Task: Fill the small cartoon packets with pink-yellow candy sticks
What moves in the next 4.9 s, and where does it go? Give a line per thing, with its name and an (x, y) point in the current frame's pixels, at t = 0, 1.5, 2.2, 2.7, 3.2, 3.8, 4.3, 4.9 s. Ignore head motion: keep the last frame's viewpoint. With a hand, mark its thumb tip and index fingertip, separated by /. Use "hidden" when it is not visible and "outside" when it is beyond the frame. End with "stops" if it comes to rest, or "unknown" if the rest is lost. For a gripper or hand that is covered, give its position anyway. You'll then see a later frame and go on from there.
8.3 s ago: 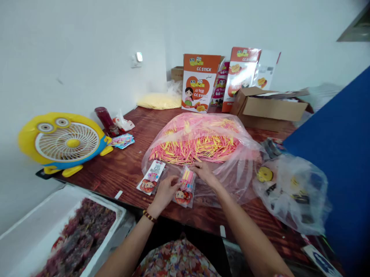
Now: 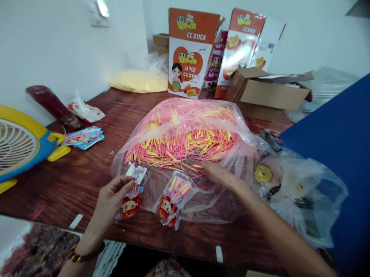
cartoon candy packet: (132, 192) (149, 206) (158, 223) (179, 238) (177, 250) (176, 272) (176, 274) (169, 261)
bunch of pink-yellow candy sticks: hidden (201, 159) (205, 161) (195, 177) (211, 181) (220, 199) (205, 202) (185, 208)
left hand: (137, 183)/(134, 181) (149, 190)/(144, 187) (156, 194)/(151, 193) (183, 198)/(178, 201) (180, 213)/(180, 216) (181, 221)/(182, 227) (184, 220)/(186, 216) (177, 208)/(182, 202)
right hand: (203, 170)/(198, 167) (199, 161)/(198, 160) (201, 162)/(199, 162) (192, 182)/(190, 185) (205, 181)/(201, 179) (219, 194)/(215, 187) (199, 201)/(194, 197) (193, 207)/(188, 198)

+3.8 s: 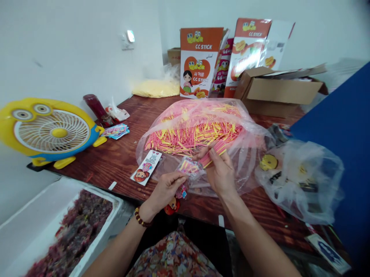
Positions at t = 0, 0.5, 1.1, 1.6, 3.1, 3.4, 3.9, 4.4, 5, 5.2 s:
cartoon candy packet: (181, 189) (183, 190) (181, 177) (178, 177) (177, 181) (177, 181) (180, 184) stops
bunch of pink-yellow candy sticks: (212, 154) (203, 161) (189, 166) (181, 165) (182, 170) (181, 170) (185, 175) stops
single yellow candy stick: hidden hidden hidden hidden hidden hidden hidden hidden (194, 153) (215, 147)
left hand: (187, 178)/(188, 185) (189, 177)/(191, 178) (184, 167)/(188, 166) (178, 162)/(182, 163) (188, 177)/(186, 174) (187, 177)/(186, 173) (189, 182)/(189, 180) (187, 180)/(188, 182) (192, 184)/(191, 178) (189, 181)/(188, 175)
right hand: (211, 150)/(209, 147) (199, 160)/(196, 158) (195, 164)/(192, 161) (189, 156)/(193, 159) (188, 153)/(193, 160) (189, 155)/(192, 162) (190, 162)/(193, 167) (191, 166)/(191, 168) (199, 145)/(201, 148) (214, 134)/(217, 137)

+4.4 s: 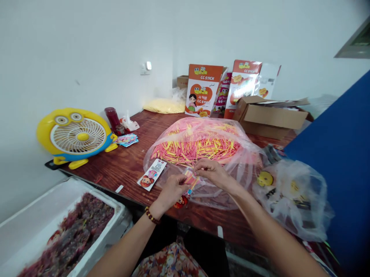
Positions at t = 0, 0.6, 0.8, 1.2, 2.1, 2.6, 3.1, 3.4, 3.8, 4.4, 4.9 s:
cartoon candy packet: (191, 176) (191, 176) (191, 176) (191, 176) (191, 176) (189, 185) (186, 183) (186, 184) (180, 180) (190, 177) (186, 191)
cartoon candy packet: (186, 189) (187, 190) (186, 189) (183, 185) (186, 186) (187, 188) (185, 186) (185, 186) (179, 183) (188, 180) (185, 192)
bunch of pink-yellow candy sticks: (190, 180) (192, 179) (190, 178) (184, 174) (190, 178) (190, 179) (189, 175) (188, 175) (179, 174) (187, 175) (182, 180)
single yellow candy stick: hidden (198, 161) (215, 157) (189, 173) hidden hidden hidden hidden hidden hidden hidden
left hand: (191, 185)/(191, 188) (196, 187)/(195, 183) (193, 185)/(192, 181) (189, 179)/(188, 176) (182, 177)/(183, 173) (184, 186)/(184, 177) (187, 183)/(182, 178) (186, 185)/(182, 179) (180, 180)/(178, 170) (185, 185)/(176, 168) (180, 183)/(179, 170)
right hand: (195, 172)/(195, 174) (203, 154)/(204, 157) (215, 146)/(218, 149) (188, 173)/(190, 174) (196, 170)/(201, 176) (200, 176)/(203, 179) (198, 179)/(201, 183) (193, 184)/(192, 186) (195, 167)/(195, 161) (187, 178)/(188, 174) (181, 186)/(182, 184)

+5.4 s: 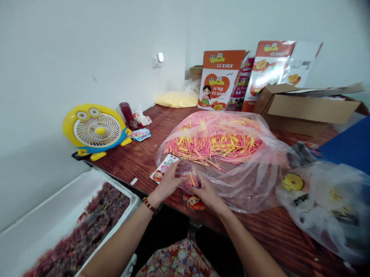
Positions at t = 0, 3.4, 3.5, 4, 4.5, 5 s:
cartoon candy packet: (164, 168) (164, 168) (164, 168) (164, 168) (168, 169) (188, 183)
left hand: (185, 177)/(181, 162) (74, 193)/(77, 194) (92, 178)/(92, 180) (166, 165)/(160, 163) (175, 164)/(172, 167) (198, 173)/(194, 177)
right hand: (188, 187)/(187, 176) (199, 180)/(196, 178) (201, 176)/(198, 174) (217, 178)/(212, 176) (211, 171)/(206, 171) (202, 169)/(202, 171)

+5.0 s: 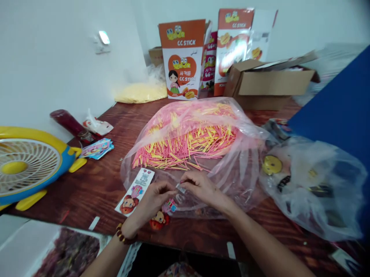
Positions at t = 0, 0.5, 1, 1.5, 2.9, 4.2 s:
cartoon candy packet: (168, 208) (179, 208) (181, 208) (180, 210) (179, 211) (183, 207)
bunch of pink-yellow candy sticks: hidden hidden hidden hidden (205, 154) (199, 166)
left hand: (177, 191)/(174, 197) (187, 193)/(184, 202) (183, 195)/(183, 204) (182, 195)/(183, 205) (182, 195)/(183, 201) (184, 194)/(185, 197)
right hand: (182, 184)/(182, 187) (201, 171)/(203, 180) (206, 139)/(206, 140) (204, 140)/(204, 139) (202, 155)/(203, 158) (199, 166)/(197, 166)

